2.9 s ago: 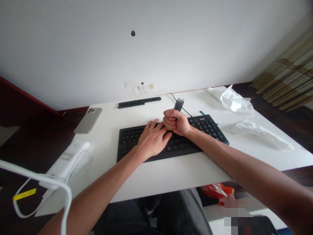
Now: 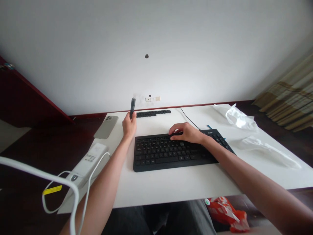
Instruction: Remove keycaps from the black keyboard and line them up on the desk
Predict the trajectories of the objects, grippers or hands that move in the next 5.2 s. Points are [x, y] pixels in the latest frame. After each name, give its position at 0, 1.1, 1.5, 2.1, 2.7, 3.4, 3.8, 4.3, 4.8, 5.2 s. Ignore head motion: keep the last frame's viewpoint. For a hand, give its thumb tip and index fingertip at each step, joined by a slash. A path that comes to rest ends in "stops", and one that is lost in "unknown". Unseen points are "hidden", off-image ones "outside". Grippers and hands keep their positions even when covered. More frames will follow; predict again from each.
black keycap: hidden hidden [164, 136] [176, 125] [174, 126] [160, 118] stops
right hand: [171, 138]/[170, 136] [168, 137]/[166, 136] [166, 139]/[163, 138] [177, 126]/[174, 126] [178, 127]/[175, 127] [165, 123]/[161, 119] [162, 121]/[159, 116] [162, 120]/[158, 115] [163, 120]/[161, 116] [161, 119]/[158, 116]

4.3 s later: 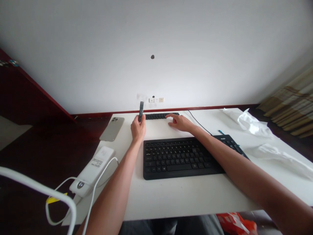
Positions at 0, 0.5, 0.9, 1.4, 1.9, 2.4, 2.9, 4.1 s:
right hand: [171, 123]/[166, 118] [172, 123]/[169, 119] [170, 122]/[166, 118] [171, 123]/[168, 123] [171, 125]/[168, 124] [169, 124]/[167, 123] stops

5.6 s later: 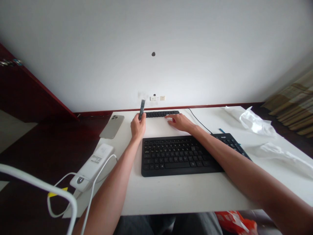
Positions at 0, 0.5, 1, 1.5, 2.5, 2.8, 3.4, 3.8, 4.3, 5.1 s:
black keycap: hidden hidden hidden [177, 123] [172, 121] [171, 118] [168, 115] stops
right hand: [170, 121]/[165, 118] [172, 121]/[169, 121] [193, 149]/[192, 146] [178, 123]/[177, 124] [175, 119]/[172, 121] [173, 118]/[170, 119] [172, 119]/[168, 116] [174, 115]/[171, 117] [174, 115]/[170, 117] [175, 113]/[171, 114]

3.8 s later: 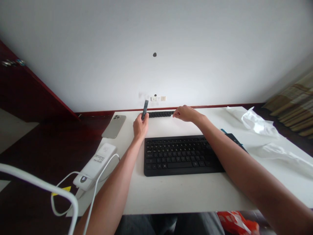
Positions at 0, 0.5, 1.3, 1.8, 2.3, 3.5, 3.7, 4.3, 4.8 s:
dark keycap puller with wire loop: [145, 110] [145, 111] [145, 111] [185, 127] [198, 128] [215, 121] [214, 124] [215, 126] [212, 125]
left hand: [147, 114]/[147, 119] [148, 114]/[147, 119] [147, 114]/[147, 119] [179, 132]/[175, 131] [188, 138]/[182, 133] [215, 182]/[204, 146] [210, 178]/[203, 147] stops
right hand: [176, 115]/[173, 117] [176, 115]/[172, 117] [177, 113]/[173, 114] [188, 138]/[175, 125] [194, 129]/[187, 130] [211, 114]/[204, 117] [210, 114]/[202, 116] [209, 116]/[209, 123] [205, 119]/[207, 127]

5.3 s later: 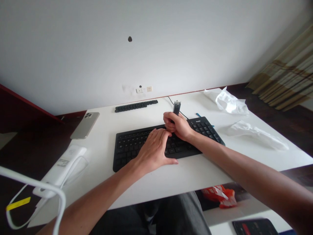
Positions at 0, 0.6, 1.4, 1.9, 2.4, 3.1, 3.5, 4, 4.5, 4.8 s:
dark keycap puller with wire loop: [176, 114] [177, 121] [179, 114] [172, 115] [178, 116] [181, 112] [185, 112] [179, 109] [148, 113] [121, 105]
right hand: [165, 115]/[171, 122] [165, 116]/[172, 130] [167, 111]/[177, 122] [160, 116]/[172, 125] [165, 116]/[175, 126] [170, 111]/[179, 120] [171, 109]/[182, 119] [174, 104]/[167, 113] [157, 129]/[159, 125] [168, 137]/[173, 134]

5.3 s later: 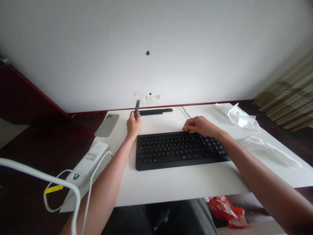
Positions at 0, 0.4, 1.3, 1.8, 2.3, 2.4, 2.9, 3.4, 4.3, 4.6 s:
dark keycap puller with wire loop: [136, 110] [138, 110] [138, 110] [138, 110] [138, 110] [138, 110] [139, 110] [142, 110] [200, 114] [204, 115]
black keycap: [184, 130] [170, 118] [169, 118] [166, 114] [165, 113] stops
left hand: [138, 115]/[139, 113] [139, 115]/[140, 114] [139, 116]/[140, 114] [140, 115]/[140, 114] [139, 116]/[140, 114] [139, 116]/[140, 114] [140, 115]/[140, 114] [143, 115]/[143, 115] [173, 134]/[171, 129] [169, 131]/[169, 130]
right hand: [184, 128]/[186, 131] [171, 119]/[174, 121] [169, 119]/[169, 119] [169, 114]/[166, 115] [168, 115]/[164, 114] [168, 115]/[164, 113] [170, 113]/[168, 114] [190, 121]/[191, 123] [200, 109]/[198, 113] [206, 105]/[204, 111]

